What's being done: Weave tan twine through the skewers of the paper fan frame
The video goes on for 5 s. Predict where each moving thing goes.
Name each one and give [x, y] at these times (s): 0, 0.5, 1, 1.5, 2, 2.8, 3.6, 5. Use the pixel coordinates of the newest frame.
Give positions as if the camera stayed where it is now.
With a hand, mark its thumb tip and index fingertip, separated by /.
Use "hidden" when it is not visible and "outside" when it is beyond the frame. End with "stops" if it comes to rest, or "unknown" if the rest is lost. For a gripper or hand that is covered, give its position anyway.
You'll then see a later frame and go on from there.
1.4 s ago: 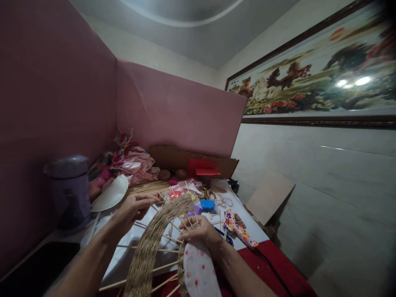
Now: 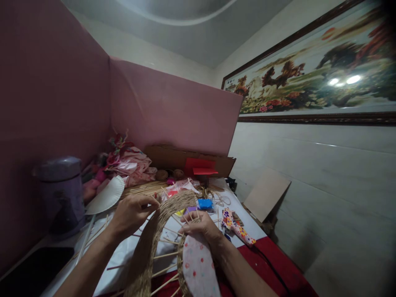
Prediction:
woven fan frame with skewers: [169, 246] [169, 247] [171, 246] [173, 245] [174, 243] [174, 242] [174, 240] [178, 234]
tan twine strand: [158, 205] [159, 202] [154, 202] [152, 206] [153, 204] [154, 198] [158, 197] [155, 200]
left hand: [157, 206]/[159, 207] [157, 202]/[158, 205] [146, 186]/[153, 204] [137, 184]/[152, 208] [139, 183]/[154, 204] [154, 193]/[156, 203] [156, 200]/[152, 211] [145, 186]/[155, 204]
right hand: [183, 229]/[183, 220] [185, 227]/[184, 219] [187, 226]/[186, 218] [189, 223]/[188, 216] [192, 219]/[191, 211] [192, 216]/[192, 210] [194, 213]/[194, 208] [201, 206]/[203, 199]

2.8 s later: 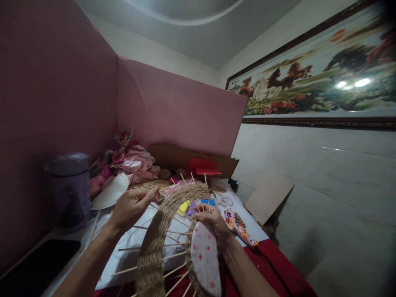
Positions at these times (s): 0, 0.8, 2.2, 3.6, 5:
woven fan frame with skewers: [177, 240] [177, 238] [181, 232] [183, 230] [185, 226]
left hand: [159, 191]/[160, 200] [161, 198]/[156, 208] [150, 183]/[160, 202] [161, 201]/[164, 202] [153, 185]/[159, 201]
right hand: [195, 215]/[195, 209] [198, 212]/[197, 207] [205, 206]/[206, 199] [207, 204]/[209, 198] [213, 200]/[215, 197]

